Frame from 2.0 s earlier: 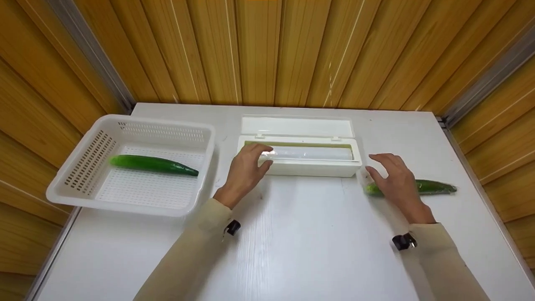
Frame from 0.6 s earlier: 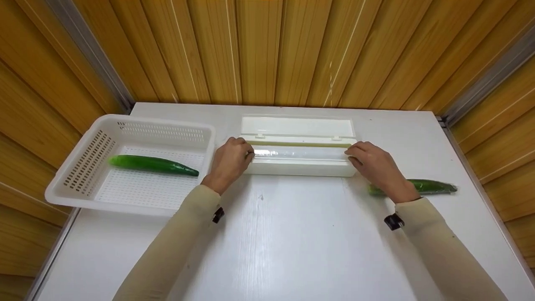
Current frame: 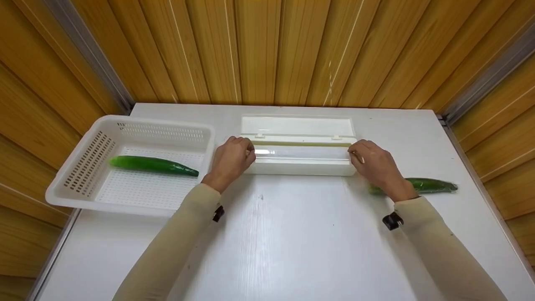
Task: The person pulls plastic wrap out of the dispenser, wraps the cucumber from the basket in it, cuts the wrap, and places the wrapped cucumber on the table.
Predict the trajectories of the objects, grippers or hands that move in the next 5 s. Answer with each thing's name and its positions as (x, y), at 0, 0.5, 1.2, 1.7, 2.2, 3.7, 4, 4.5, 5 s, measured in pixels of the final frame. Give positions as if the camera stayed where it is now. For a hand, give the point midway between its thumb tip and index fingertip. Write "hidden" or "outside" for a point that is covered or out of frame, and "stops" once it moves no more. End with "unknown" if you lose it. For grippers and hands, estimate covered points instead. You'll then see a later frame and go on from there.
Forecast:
left hand: (256, 154) (257, 152) (256, 144) (256, 141) (256, 139) (253, 144) (253, 145) stops
right hand: (355, 156) (356, 153) (358, 148) (359, 145) (362, 142) (377, 148) (380, 149) stops

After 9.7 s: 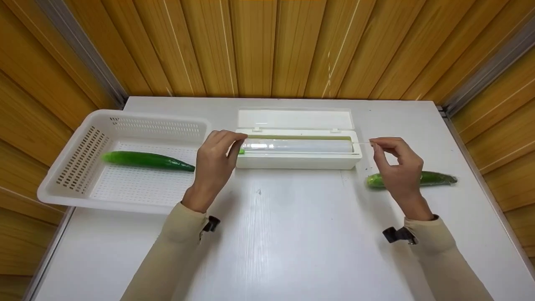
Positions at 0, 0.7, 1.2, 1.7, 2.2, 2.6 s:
clear plastic wrap sheet: (303, 145) (301, 142) (302, 138) (299, 133) stops
left hand: (249, 141) (248, 138) (248, 130) (248, 119) (250, 120) (251, 115)
right hand: (380, 146) (377, 146) (375, 138) (364, 126) stops

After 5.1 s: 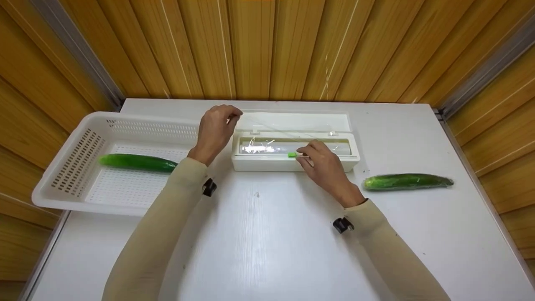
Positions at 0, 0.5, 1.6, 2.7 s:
green slide cutter: (293, 156) (295, 155) (349, 156) (355, 155)
right hand: (301, 158) (300, 157) (355, 158) (335, 129)

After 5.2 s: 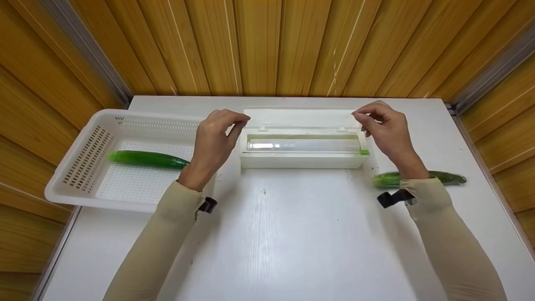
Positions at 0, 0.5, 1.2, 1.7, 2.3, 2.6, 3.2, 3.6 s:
clear plastic wrap sheet: (302, 134) (307, 147) (308, 173) (308, 180) (306, 174) (309, 162) (309, 142) (310, 138)
left hand: (251, 124) (253, 143) (254, 189) (254, 197) (251, 191) (251, 162) (250, 128) (250, 119)
right hand: (360, 118) (379, 135) (376, 185) (378, 197) (375, 190) (383, 163) (387, 132) (395, 126)

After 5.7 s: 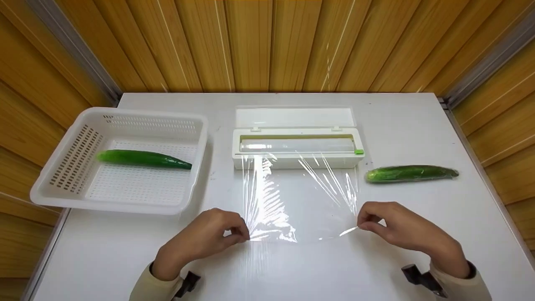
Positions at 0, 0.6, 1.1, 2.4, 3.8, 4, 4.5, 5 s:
left hand: (250, 243) (251, 246) (248, 248) (188, 175) (124, 163) (126, 163) stops
right hand: (364, 231) (353, 240) (363, 247) (353, 214) (350, 218) stops

